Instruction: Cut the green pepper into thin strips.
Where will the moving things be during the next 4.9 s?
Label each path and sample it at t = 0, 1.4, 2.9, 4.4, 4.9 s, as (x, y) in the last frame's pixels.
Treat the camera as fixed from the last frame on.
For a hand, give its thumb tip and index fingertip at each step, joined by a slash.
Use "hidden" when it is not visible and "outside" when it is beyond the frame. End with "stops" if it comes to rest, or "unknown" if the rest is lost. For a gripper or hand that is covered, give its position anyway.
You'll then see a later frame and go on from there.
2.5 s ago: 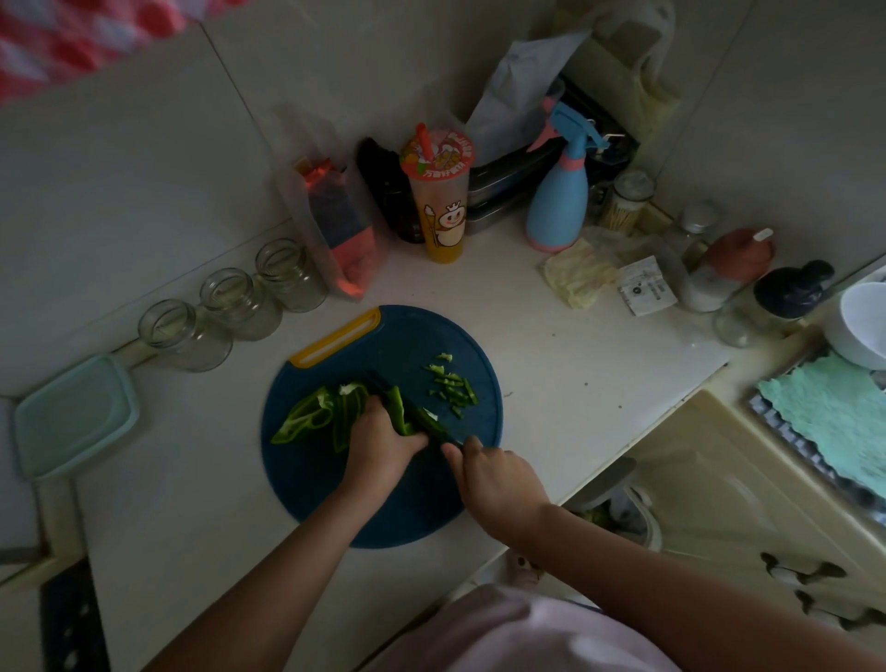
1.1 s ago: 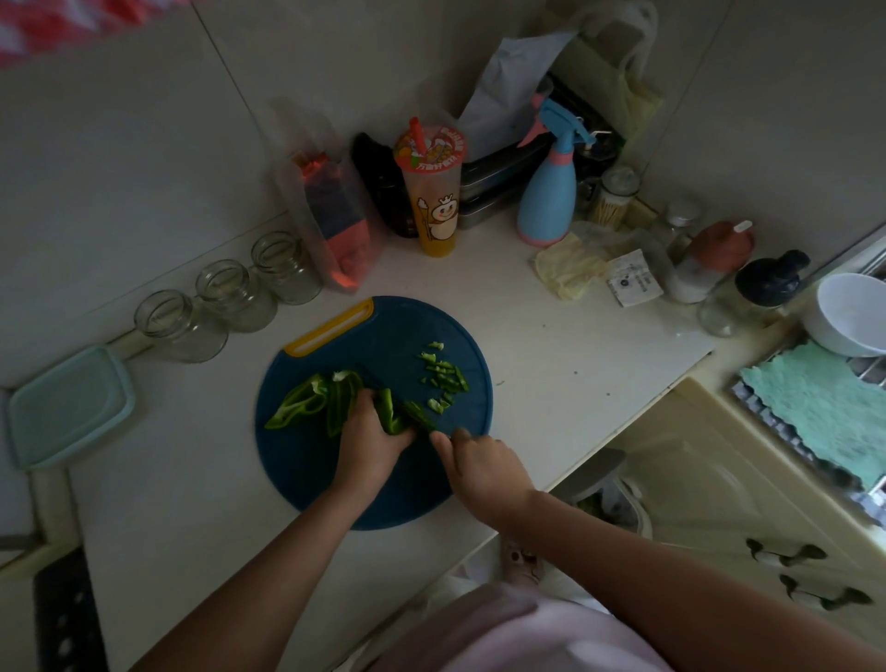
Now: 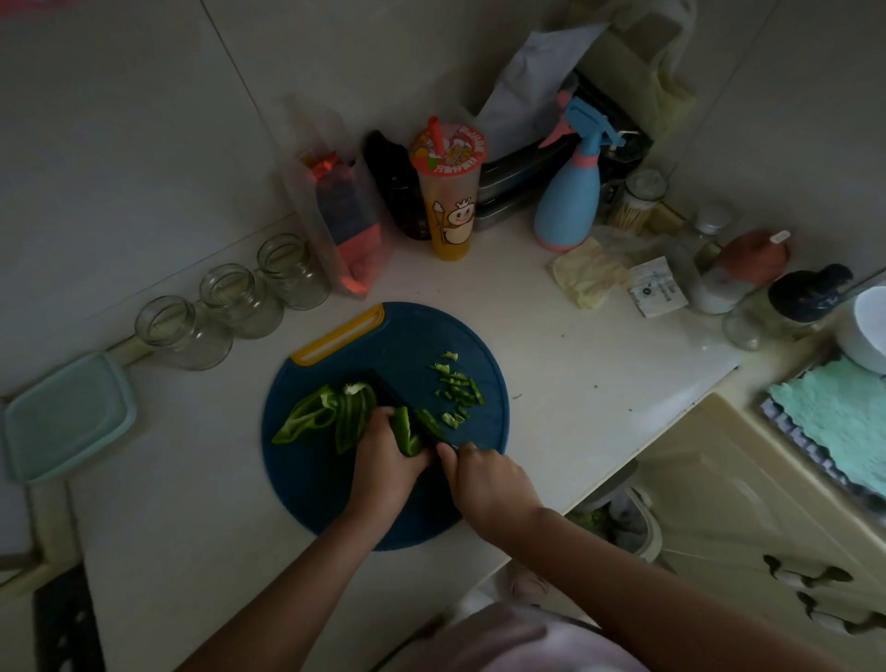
black kitchen knife: (413, 416) (419, 410) (426, 418) (431, 406) (427, 420)
green pepper piece: (404, 431) (402, 413) (407, 426) stops
left hand: (436, 447)/(410, 423) (429, 429)/(402, 405) (434, 442)/(409, 410) (426, 432)/(405, 402) (434, 443)/(406, 411)
right hand: (436, 442)/(456, 465) (445, 442)/(462, 462) (460, 450)/(477, 472) (464, 433)/(484, 484) (456, 448)/(472, 483)

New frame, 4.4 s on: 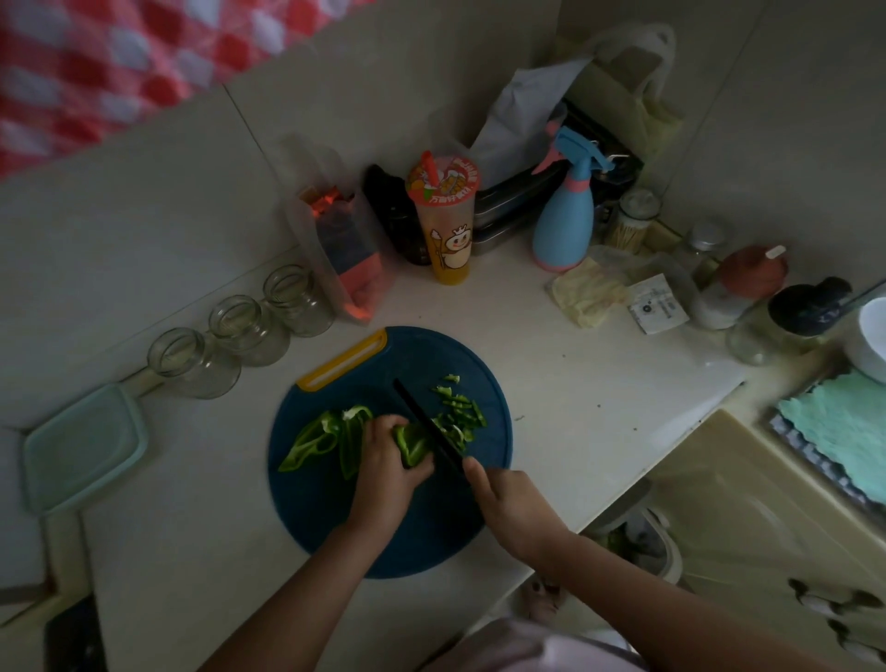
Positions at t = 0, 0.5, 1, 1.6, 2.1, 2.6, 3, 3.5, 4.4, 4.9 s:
black kitchen knife: (432, 430) (427, 444) (420, 441) (416, 428) (410, 421) (423, 447) (417, 449) (417, 449) (444, 427) (417, 443)
left hand: (429, 456)/(407, 426) (437, 466)/(408, 435) (443, 463)/(409, 443) (438, 457)/(410, 434) (438, 463)/(419, 443) (433, 472)/(404, 441) (436, 472)/(405, 441) (438, 472)/(402, 446) (436, 456)/(408, 423) (441, 463)/(399, 430)
right hand: (465, 457)/(487, 508) (457, 473)/(474, 508) (448, 470)/(466, 501) (443, 457)/(460, 499) (427, 440)/(441, 486) (451, 469)/(481, 512) (446, 479)/(470, 517) (445, 470)/(466, 512) (476, 455)/(493, 509) (451, 475)/(474, 505)

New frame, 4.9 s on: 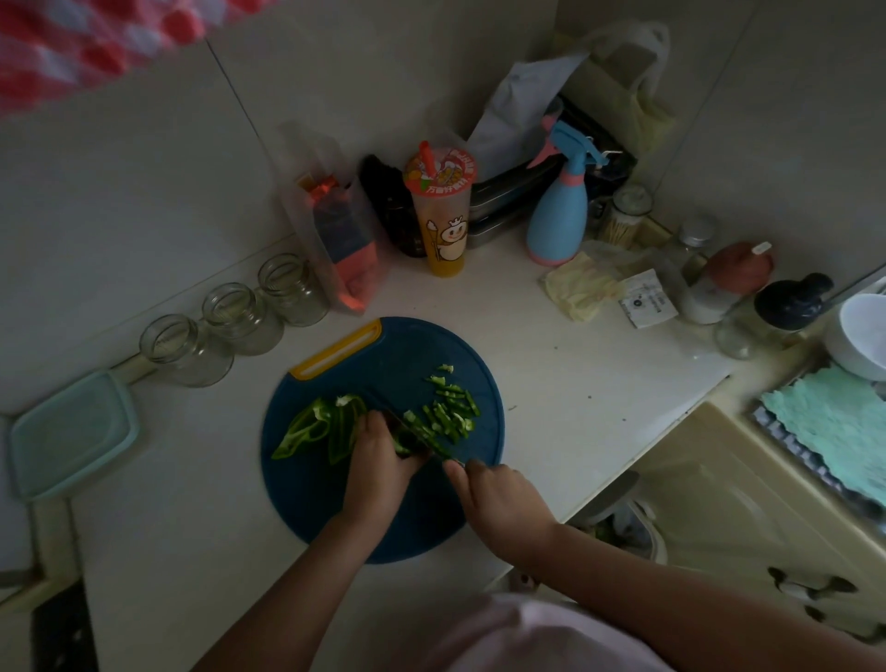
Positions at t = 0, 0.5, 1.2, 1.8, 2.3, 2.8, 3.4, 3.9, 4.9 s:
black kitchen knife: (411, 431) (414, 433) (392, 410) (414, 397) (401, 429) (411, 416) (415, 408) (414, 425) (416, 422)
left hand: (435, 451)/(393, 419) (431, 453)/(393, 423) (414, 446)/(398, 431) (426, 453)/(399, 427) (426, 450)/(394, 430) (427, 453)/(401, 427) (417, 458)/(402, 419) (425, 456)/(405, 434) (421, 460)/(402, 433)
right hand: (444, 462)/(467, 491) (441, 468)/(464, 478) (414, 437)/(431, 469) (441, 421)/(454, 467) (432, 457)/(451, 478) (436, 442)/(459, 490) (439, 424)/(451, 477) (443, 450)/(468, 496) (444, 436)/(461, 481)

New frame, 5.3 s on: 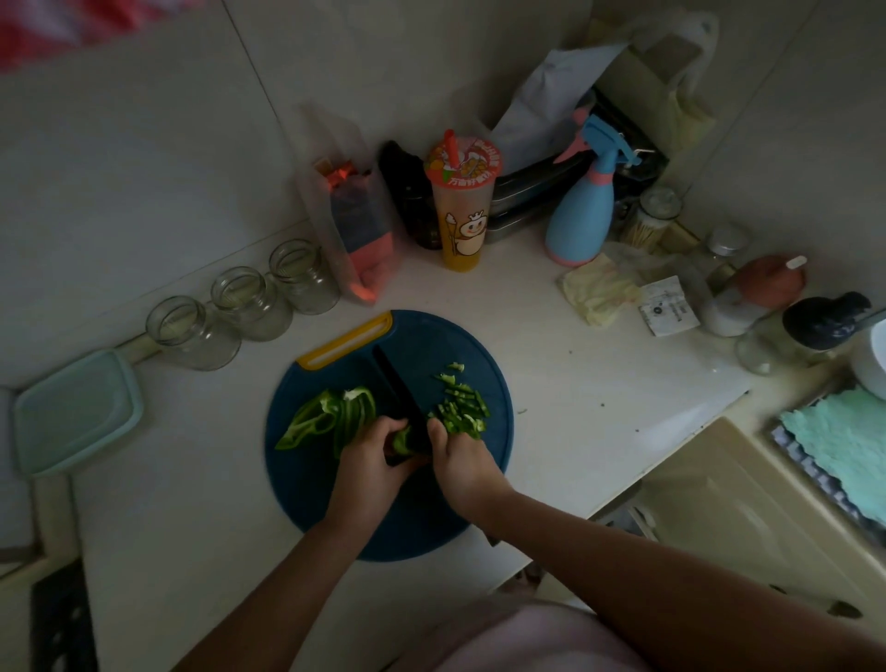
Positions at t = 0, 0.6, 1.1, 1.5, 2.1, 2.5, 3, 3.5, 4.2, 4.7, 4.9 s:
black kitchen knife: (406, 398) (414, 412) (412, 426) (415, 425) (412, 404) (425, 415) (413, 438) (403, 434) (416, 422) (409, 416) (404, 411)
left hand: (425, 458)/(408, 426) (430, 451)/(403, 428) (424, 452)/(404, 434) (425, 455)/(405, 433) (422, 455)/(407, 424) (419, 453)/(408, 417) (419, 446)/(401, 435) (415, 448)/(392, 439) (422, 454)/(406, 431) (419, 454)/(399, 438) (409, 441)/(399, 436)
right hand: (428, 417)/(432, 467) (443, 434)/(465, 489) (442, 452)/(468, 504) (441, 450)/(463, 502) (437, 425)/(438, 478) (450, 442)/(463, 503) (436, 462)/(459, 512) (433, 465)/(451, 500) (443, 441)/(455, 497) (432, 436)/(442, 490) (431, 432)/(437, 487)

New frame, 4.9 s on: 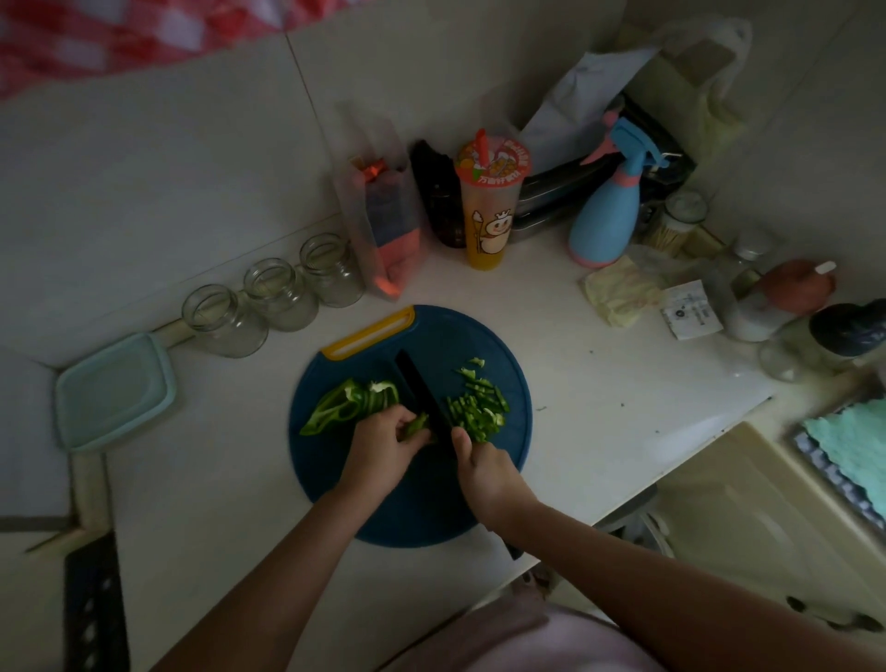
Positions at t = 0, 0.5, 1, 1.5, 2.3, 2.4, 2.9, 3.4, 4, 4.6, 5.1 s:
black kitchen knife: (428, 402) (438, 415) (435, 420) (453, 412) (435, 439) (437, 438) (453, 435) (441, 440) (444, 437) (440, 429) (437, 407)
green pepper piece: (414, 427) (418, 431) (424, 451) (436, 433) stops
left hand: (431, 432)/(421, 426) (422, 429)/(416, 424) (433, 448)/(429, 444) (434, 431)/(427, 422) (421, 437)/(427, 436) (422, 436)/(428, 436) stops
right hand: (454, 423)/(458, 476) (464, 444)/(465, 492) (461, 451)/(461, 478) (476, 436)/(487, 488) (463, 478)/(483, 505) (465, 480)/(486, 507) (477, 477)/(495, 523) (470, 481)/(485, 512) (468, 478)/(482, 511) (464, 464)/(479, 514) (455, 432)/(458, 483)

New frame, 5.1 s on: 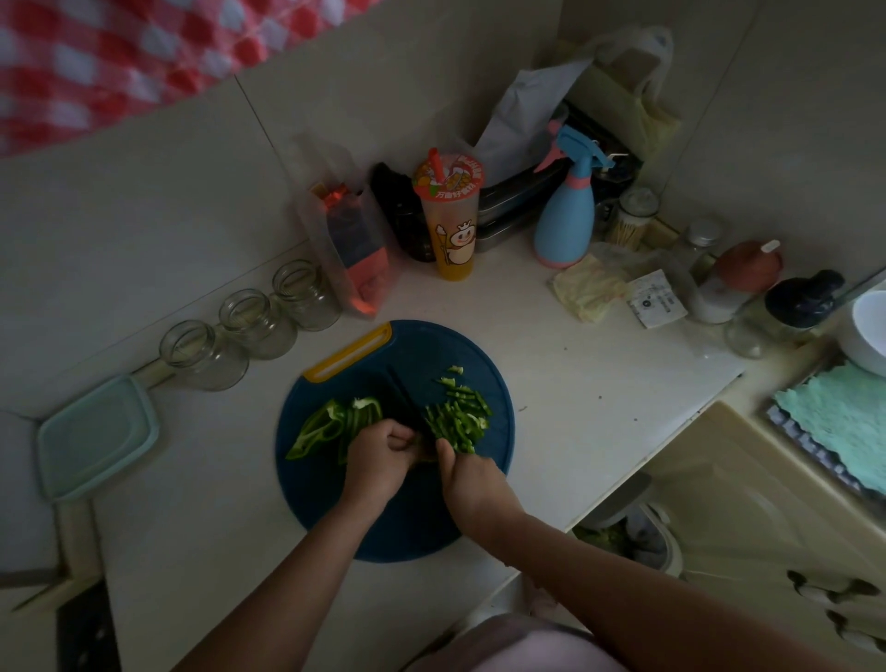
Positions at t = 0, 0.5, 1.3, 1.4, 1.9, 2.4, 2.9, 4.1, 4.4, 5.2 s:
black kitchen knife: (417, 417) (435, 431) (434, 436) (432, 434) (414, 428) (422, 409) (423, 416) (424, 433) stops
right hand: (437, 440)/(444, 490) (462, 465)/(489, 521) (460, 461)/(480, 514) (460, 456)/(476, 510) (435, 451)/(443, 500) (447, 428)/(451, 480) (450, 443)/(475, 495) (449, 469)/(473, 506) stops

